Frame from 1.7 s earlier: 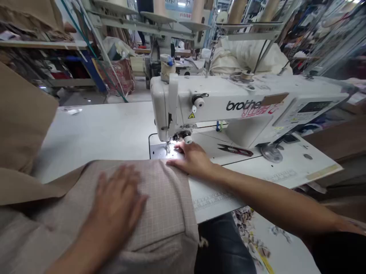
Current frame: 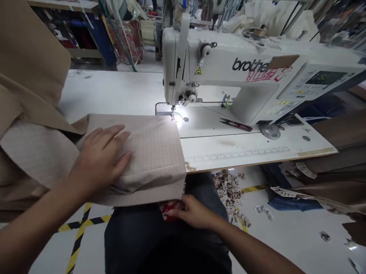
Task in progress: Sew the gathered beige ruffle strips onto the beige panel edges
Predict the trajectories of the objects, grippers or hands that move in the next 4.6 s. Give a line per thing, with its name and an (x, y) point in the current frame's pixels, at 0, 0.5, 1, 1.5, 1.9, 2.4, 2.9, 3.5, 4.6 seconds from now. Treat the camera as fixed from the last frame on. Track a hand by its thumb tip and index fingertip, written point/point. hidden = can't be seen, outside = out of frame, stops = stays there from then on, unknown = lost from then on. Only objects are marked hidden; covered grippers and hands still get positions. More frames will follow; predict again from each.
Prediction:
light beige checked fabric panel: (140, 152) (121, 162) (121, 162) (121, 162) (121, 162) (121, 162) (121, 162) (121, 162) (126, 132)
gathered beige ruffle strip: hidden hidden (154, 243) outside (107, 242) (123, 209) (134, 218) (145, 176) (174, 147)
left hand: (130, 155)/(127, 138) (136, 221)/(137, 214) (146, 225)/(149, 226) (104, 249)/(106, 215) (82, 203)/(46, 230) (117, 167)/(112, 181) (119, 191)/(121, 208) (148, 154)/(143, 158) (173, 121)/(169, 125)
right hand: (168, 215)/(167, 207) (138, 208)/(138, 203) (171, 209)/(173, 215) (143, 261)/(139, 249) outside/(142, 253) (144, 230)/(161, 239) (117, 200)/(124, 202) (149, 174)/(157, 176) (175, 118)/(173, 122)

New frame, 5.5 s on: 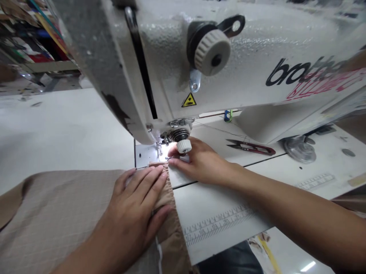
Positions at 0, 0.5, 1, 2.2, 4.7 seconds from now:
light beige checked fabric panel: (80, 213) (76, 212) (74, 207) (39, 254) (39, 254)
gathered beige ruffle strip: (173, 228) (172, 227) (173, 220) (171, 231) (168, 228)
left hand: (168, 202)/(170, 174) (165, 194)/(165, 170) (165, 179)/(164, 158) outside/(158, 238) unknown
right hand: (170, 158)/(167, 158) (170, 171)/(159, 162) (171, 161)/(167, 156) (194, 250)/(174, 221) outside/(182, 254)

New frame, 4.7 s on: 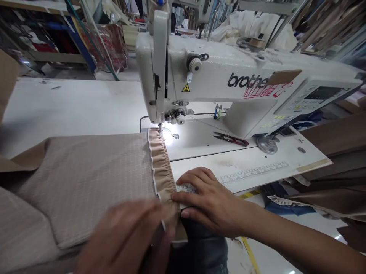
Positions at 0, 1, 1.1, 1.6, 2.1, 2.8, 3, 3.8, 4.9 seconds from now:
light beige checked fabric panel: (97, 179) (100, 154) (100, 152) (102, 148) (103, 142) (104, 161) (83, 160) (113, 138) (111, 134)
gathered beige ruffle strip: (164, 181) (165, 173) (164, 170) (163, 170) (162, 166) (163, 170) (164, 173) (159, 165) (165, 167)
right hand: (181, 215)/(172, 199) (175, 185)/(167, 175) (173, 178)/(166, 169) (170, 172)/(163, 162) (167, 159)/(161, 150) (169, 247)/(163, 232) (183, 192)/(172, 182) (163, 159)/(161, 151) (170, 157)/(163, 153)

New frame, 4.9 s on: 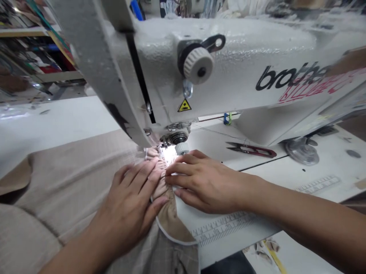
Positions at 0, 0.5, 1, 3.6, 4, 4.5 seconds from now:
light beige checked fabric panel: (86, 179) (78, 178) (74, 173) (74, 214) (77, 187) (82, 177)
gathered beige ruffle strip: (169, 205) (169, 198) (166, 184) (164, 215) (168, 216) (167, 208)
left hand: (164, 193)/(165, 169) (166, 188)/(162, 163) (164, 181)/(161, 158) outside (163, 188)/(161, 165) (163, 192)/(161, 169)
right hand: (174, 190)/(165, 182) (171, 186)/(163, 173) (170, 174)/(162, 162) (191, 261)/(174, 229) (189, 255)/(174, 227) (180, 223)/(169, 199)

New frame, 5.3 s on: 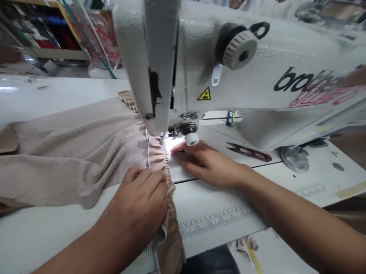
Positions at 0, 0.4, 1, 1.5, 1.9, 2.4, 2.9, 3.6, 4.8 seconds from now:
light beige checked fabric panel: (86, 152) (94, 148) (85, 148) (85, 142) (70, 137) (66, 144) (74, 151) stops
gathered beige ruffle strip: (163, 171) (162, 164) (166, 185) (164, 174) (162, 187) (164, 176) (163, 201) outside (115, 242)
left hand: (164, 195)/(168, 201) (168, 195)/(170, 205) (171, 184)/(165, 156) (169, 174)/(162, 147) (163, 173)/(158, 142) (149, 166)/(153, 148) outside outside unknown
right hand: (185, 162)/(170, 152) (175, 181)/(163, 170) (173, 177)/(163, 164) (172, 163)/(163, 153) (182, 171)/(173, 159) (184, 256)/(174, 231) outside outside unknown

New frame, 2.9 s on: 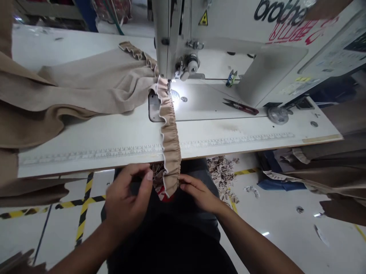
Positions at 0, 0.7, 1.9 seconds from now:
gathered beige ruffle strip: (168, 122) (156, 147) (142, 119)
left hand: (149, 175)/(148, 166) (158, 184)/(164, 184) (15, 217)/outside
right hand: (178, 184)/(169, 180) (162, 236)/(163, 238) outside/(13, 270)

